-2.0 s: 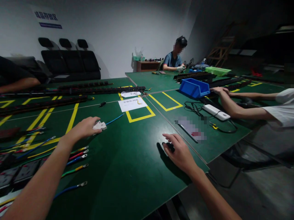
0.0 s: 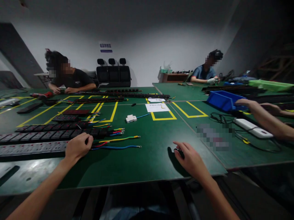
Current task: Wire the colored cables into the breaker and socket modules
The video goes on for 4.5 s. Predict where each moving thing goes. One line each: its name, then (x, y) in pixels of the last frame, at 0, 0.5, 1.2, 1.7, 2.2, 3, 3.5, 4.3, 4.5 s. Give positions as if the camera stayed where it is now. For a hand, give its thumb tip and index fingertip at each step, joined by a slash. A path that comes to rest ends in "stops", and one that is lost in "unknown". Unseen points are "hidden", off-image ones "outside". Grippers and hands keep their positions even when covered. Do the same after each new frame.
white circuit breaker: (131, 119) (131, 119) (131, 119) (131, 119) (131, 119) (133, 121) (138, 127) (139, 129) (139, 129)
short blue wire: (143, 116) (143, 116) (143, 116) (143, 116) (143, 116) (149, 118) hidden hidden hidden
long black power strip: (39, 150) (53, 148) (4, 154) outside (25, 152) (40, 150) stops
yellow-green and red cables: (114, 141) (126, 140) (127, 142) (126, 142) (133, 141) (136, 141) stops
left hand: (92, 136)/(92, 141) (105, 135)/(102, 141) (21, 167)/(7, 162) (77, 147)/(78, 142) (92, 139)/(93, 143) (130, 123)/(129, 125) (136, 131)/(133, 128) (137, 132)/(135, 128) (137, 132)/(135, 127)
right hand: (177, 150)/(173, 144) (178, 150)/(173, 144) (179, 152)/(178, 145) (179, 152)/(178, 145) (176, 148)/(173, 143) (137, 126)/(134, 122) (147, 128)/(145, 127) (147, 130)/(147, 131) (146, 131)/(146, 131)

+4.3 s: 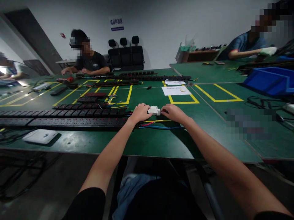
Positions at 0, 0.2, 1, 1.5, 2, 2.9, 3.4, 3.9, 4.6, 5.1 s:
left hand: (152, 114)/(150, 110) (152, 113)/(150, 109) (152, 114)/(149, 109) (151, 114)/(150, 110) (154, 113)/(153, 104) (124, 210)/(131, 198) (133, 185)/(135, 186) (131, 192)/(143, 185) (150, 117)/(152, 112) (152, 112)/(151, 111)

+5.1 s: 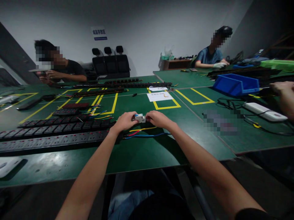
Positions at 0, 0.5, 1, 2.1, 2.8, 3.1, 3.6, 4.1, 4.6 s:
white circuit breaker: (139, 119) (136, 115) (134, 110) (141, 118) (146, 116) (152, 121) (152, 129) (153, 120) (153, 122)
yellow-green and red cables: (139, 130) (139, 130) (140, 130) (139, 128) (138, 130) (138, 130) (138, 130) (138, 125) (140, 124)
left hand: (138, 121)/(137, 119) (137, 119)/(135, 116) (134, 111)/(133, 110) (141, 121)/(139, 118) (142, 118)/(140, 117) (142, 127)/(140, 126) (138, 131)/(137, 129) (136, 125)/(135, 125) (140, 129)/(139, 128)
right hand: (149, 119)/(147, 120) (158, 113)/(156, 114) (156, 126)/(155, 124) (153, 120)/(154, 120) (146, 115)/(146, 114) (151, 120)/(150, 119) (150, 127)/(148, 128) (151, 117)/(151, 117) (152, 120)/(151, 120)

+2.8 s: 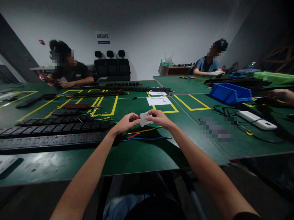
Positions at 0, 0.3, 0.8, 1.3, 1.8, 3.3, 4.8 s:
white circuit breaker: (146, 119) (151, 124) (150, 132) (152, 123) (152, 126) (153, 120) (147, 125)
left hand: (142, 122)/(139, 120) (141, 130)/(139, 129) (137, 134)/(136, 132) (135, 128)/(134, 128) (139, 132)/(138, 131) stops
right hand: (145, 119)/(146, 117) (150, 123)/(149, 123) (148, 131)/(147, 132) (150, 121)/(150, 121) (151, 124)/(150, 123) (152, 116)/(152, 118) (148, 126)/(147, 122)

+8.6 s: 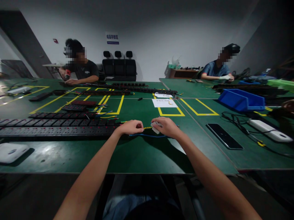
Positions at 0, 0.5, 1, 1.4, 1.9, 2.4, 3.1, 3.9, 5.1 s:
white circuit breaker: (156, 127) (155, 127) (156, 124) (154, 126) (151, 127) (151, 128) stops
yellow-green and red cables: (145, 128) (145, 129) (144, 129) (143, 128) (143, 129) (142, 129) stops
right hand: (153, 125)/(150, 124) (151, 125)/(149, 125) (157, 123)/(153, 116) (155, 126)/(151, 121) (153, 127)/(149, 123) (152, 128)/(148, 124) (151, 129)/(147, 124) (153, 131)/(153, 131) (152, 131)/(155, 131)

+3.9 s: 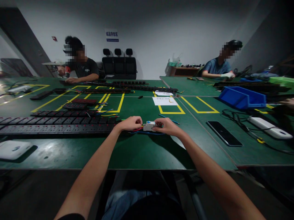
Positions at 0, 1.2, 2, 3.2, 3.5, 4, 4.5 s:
left hand: (141, 126)/(141, 126) (140, 130)/(143, 127) (140, 131)/(143, 127) (145, 129)/(147, 125) (145, 125)/(146, 124) (141, 121)/(142, 121) (140, 129)/(140, 130)

